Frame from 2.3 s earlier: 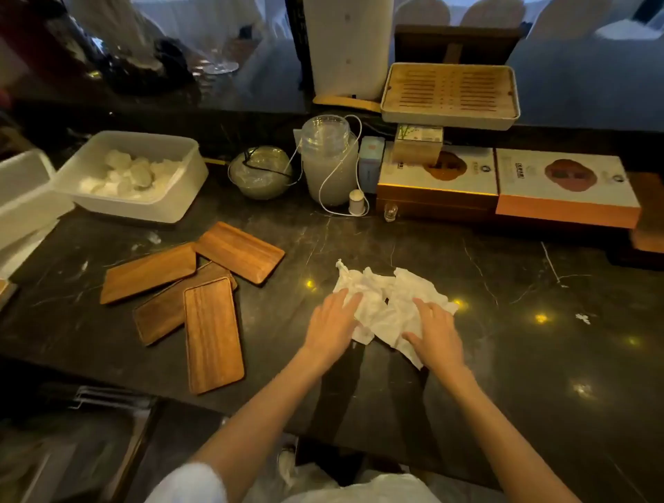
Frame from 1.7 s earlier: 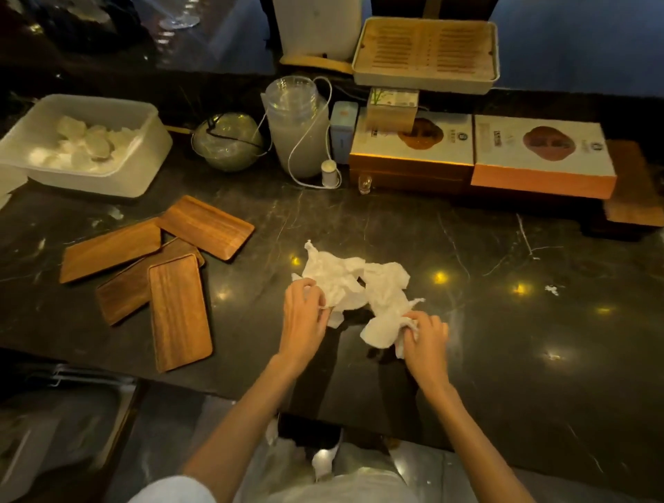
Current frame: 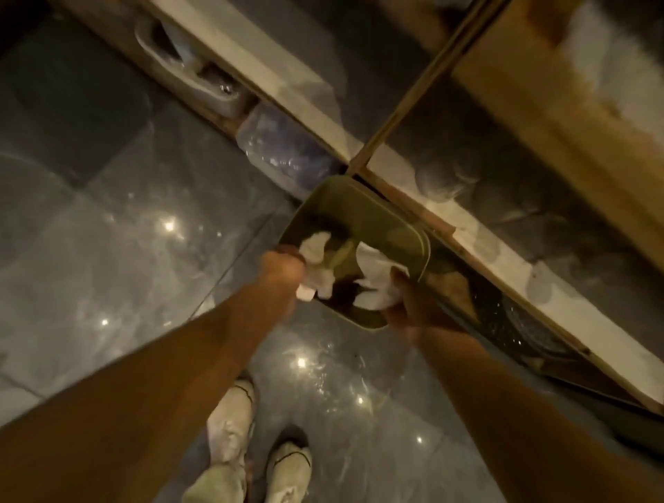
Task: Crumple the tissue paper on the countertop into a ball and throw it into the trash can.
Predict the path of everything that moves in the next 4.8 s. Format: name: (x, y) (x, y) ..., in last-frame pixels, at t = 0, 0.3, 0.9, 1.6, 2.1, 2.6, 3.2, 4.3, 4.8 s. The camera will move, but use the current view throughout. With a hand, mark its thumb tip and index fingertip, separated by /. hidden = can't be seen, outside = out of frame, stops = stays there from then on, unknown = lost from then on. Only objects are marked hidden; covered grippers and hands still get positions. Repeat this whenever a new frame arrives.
white tissue paper: (315, 267) (336, 236) (356, 238) (356, 238) (356, 238) (356, 238) (356, 238) (356, 238) hidden
white tissue paper: (376, 278) (357, 266) (357, 266) (357, 266) (357, 266) (357, 266) (357, 266) (357, 266) hidden
white tissue paper: hidden hidden hidden hidden hidden hidden hidden outside (410, 252)
left hand: (299, 259)/(292, 258) (325, 234)/(305, 239) unknown

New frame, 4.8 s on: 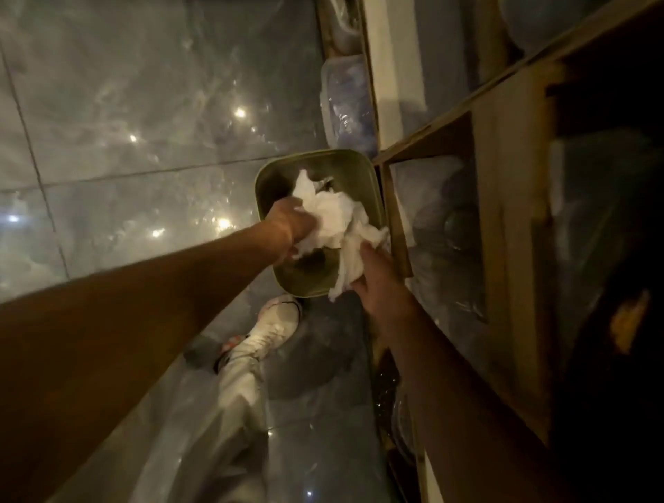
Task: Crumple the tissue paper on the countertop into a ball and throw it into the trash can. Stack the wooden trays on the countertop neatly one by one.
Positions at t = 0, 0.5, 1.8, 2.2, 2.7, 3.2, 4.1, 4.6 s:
white tissue paper: (356, 249) (345, 238) (345, 238) hidden hidden hidden hidden hidden
left hand: (316, 219)/(301, 204) (238, 298)/(241, 293) unknown
right hand: (364, 243)/(371, 241) (352, 322)/(345, 318) unknown

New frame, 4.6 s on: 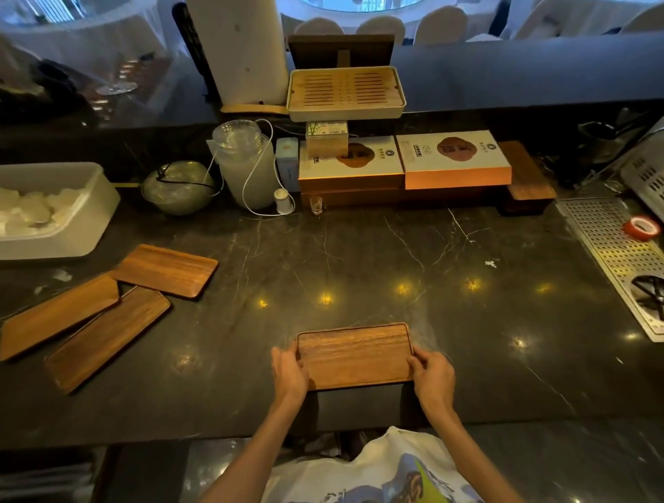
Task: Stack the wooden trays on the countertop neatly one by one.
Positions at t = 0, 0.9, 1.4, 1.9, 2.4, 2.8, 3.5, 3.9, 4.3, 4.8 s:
reddish wooden tray: (164, 271) (164, 271) (164, 271) (164, 272) (174, 255) (199, 276) (347, 327) (354, 353) stops
left hand: (305, 375)/(296, 344) (314, 363)/(295, 331) (137, 319)/(134, 318) (94, 260)/(100, 264) (102, 251)/(114, 242) (126, 260)/(121, 242) (290, 324)/(287, 310) (303, 356)/(301, 347) stops
right hand: (411, 359)/(410, 348) (395, 367)/(411, 340) (222, 312)/(227, 304) (188, 293)/(187, 297) (211, 255)/(199, 267) (227, 278)/(252, 256) (405, 338)/(412, 312) (410, 354)/(412, 332) (413, 349)/(410, 327) (413, 353)/(411, 336)

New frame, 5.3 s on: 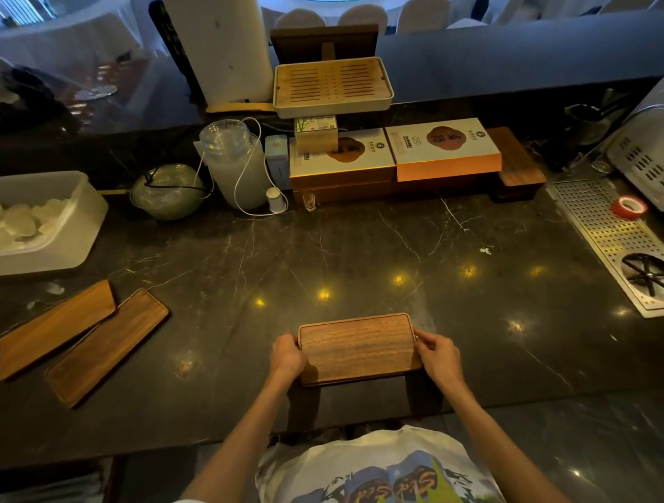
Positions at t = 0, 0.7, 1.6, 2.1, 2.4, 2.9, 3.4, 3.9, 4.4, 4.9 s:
light wooden tray: (53, 328) (53, 328) (63, 325) (77, 318) (115, 260) (271, 233) (360, 339) (360, 349) stops
left hand: (307, 351)/(299, 344) (303, 346)/(299, 341) outside/(7, 348) (7, 357)/(11, 350) (19, 276)/(24, 272) (184, 239)/(178, 212) (296, 337)/(303, 332) (302, 345)/(298, 331) (303, 341)/(297, 328) (303, 347)/(295, 335)
right hand: (417, 342)/(415, 329) (416, 340)/(416, 329) (104, 298)/(107, 293) (99, 289)/(103, 283) (141, 235)/(145, 233) (310, 218)/(328, 185) (417, 322)/(412, 295) (419, 343)/(413, 315) (418, 336)/(414, 311) (407, 345)/(418, 317)

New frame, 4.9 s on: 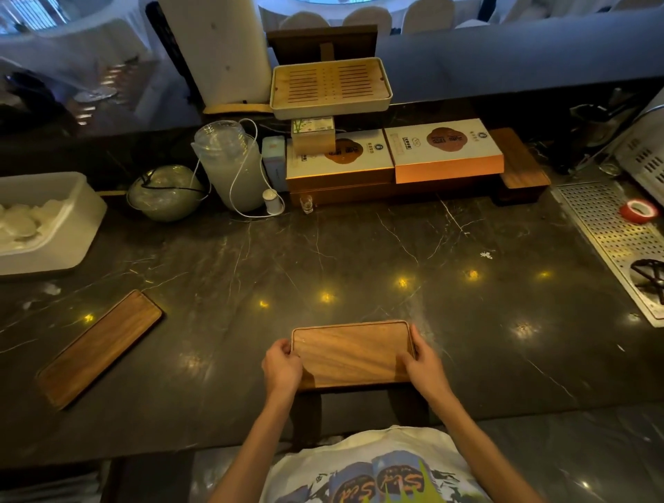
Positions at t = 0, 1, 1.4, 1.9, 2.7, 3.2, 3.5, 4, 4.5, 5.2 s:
light wooden tray: (352, 355) (349, 355) (344, 364) (344, 364) (344, 364) (344, 364) hidden hidden hidden (350, 336)
dark wooden tray: (101, 348) (101, 348) (101, 348) (99, 349) (303, 340) (350, 350) (352, 353) (353, 353) (352, 354) (351, 331)
left hand: (295, 352)/(287, 340) (280, 360)/(283, 350) (141, 362)/(149, 353) (38, 389)/(42, 384) (240, 341)/(239, 333) (291, 349)/(290, 341) (295, 356)/(293, 347) (292, 354)/(290, 346) (301, 356)/(292, 350) (296, 359)/(294, 331)
right hand: (402, 352)/(414, 323) (396, 343)/(411, 319) (234, 338)/(231, 327) (140, 323)/(144, 318) (365, 339)/(365, 329) (414, 352)/(409, 333) (412, 353)/(409, 335) (416, 348)/(414, 341) (396, 346)/(408, 344) (398, 355)/(399, 328)

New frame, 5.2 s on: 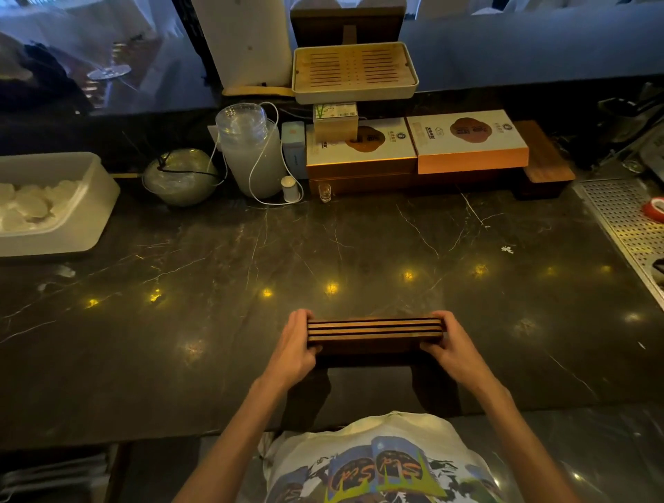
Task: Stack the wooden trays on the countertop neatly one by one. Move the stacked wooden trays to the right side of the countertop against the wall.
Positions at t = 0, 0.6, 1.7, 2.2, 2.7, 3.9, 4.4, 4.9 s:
striped brown wooden tray: (375, 337) (384, 341) (386, 344) (376, 342) hidden hidden hidden hidden
reddish wooden tray: (375, 332) (384, 336) (386, 338) (376, 337) hidden hidden hidden hidden
dark wooden tray: (375, 322) (385, 325) (389, 330) (381, 333) (499, 417) outside outside (610, 136)
left hand: (320, 348)/(318, 321) (338, 346)/(341, 324) (343, 350)/(346, 320) (349, 349)/(324, 287) (492, 442)/(443, 378) outside outside/(657, 237) (601, 158)/(576, 174)
right hand: (422, 347)/(424, 320) (348, 361)/(345, 314) (363, 351)/(369, 321) (366, 353)/(378, 327) (499, 389)/(491, 364) outside outside (615, 158)/(592, 175)

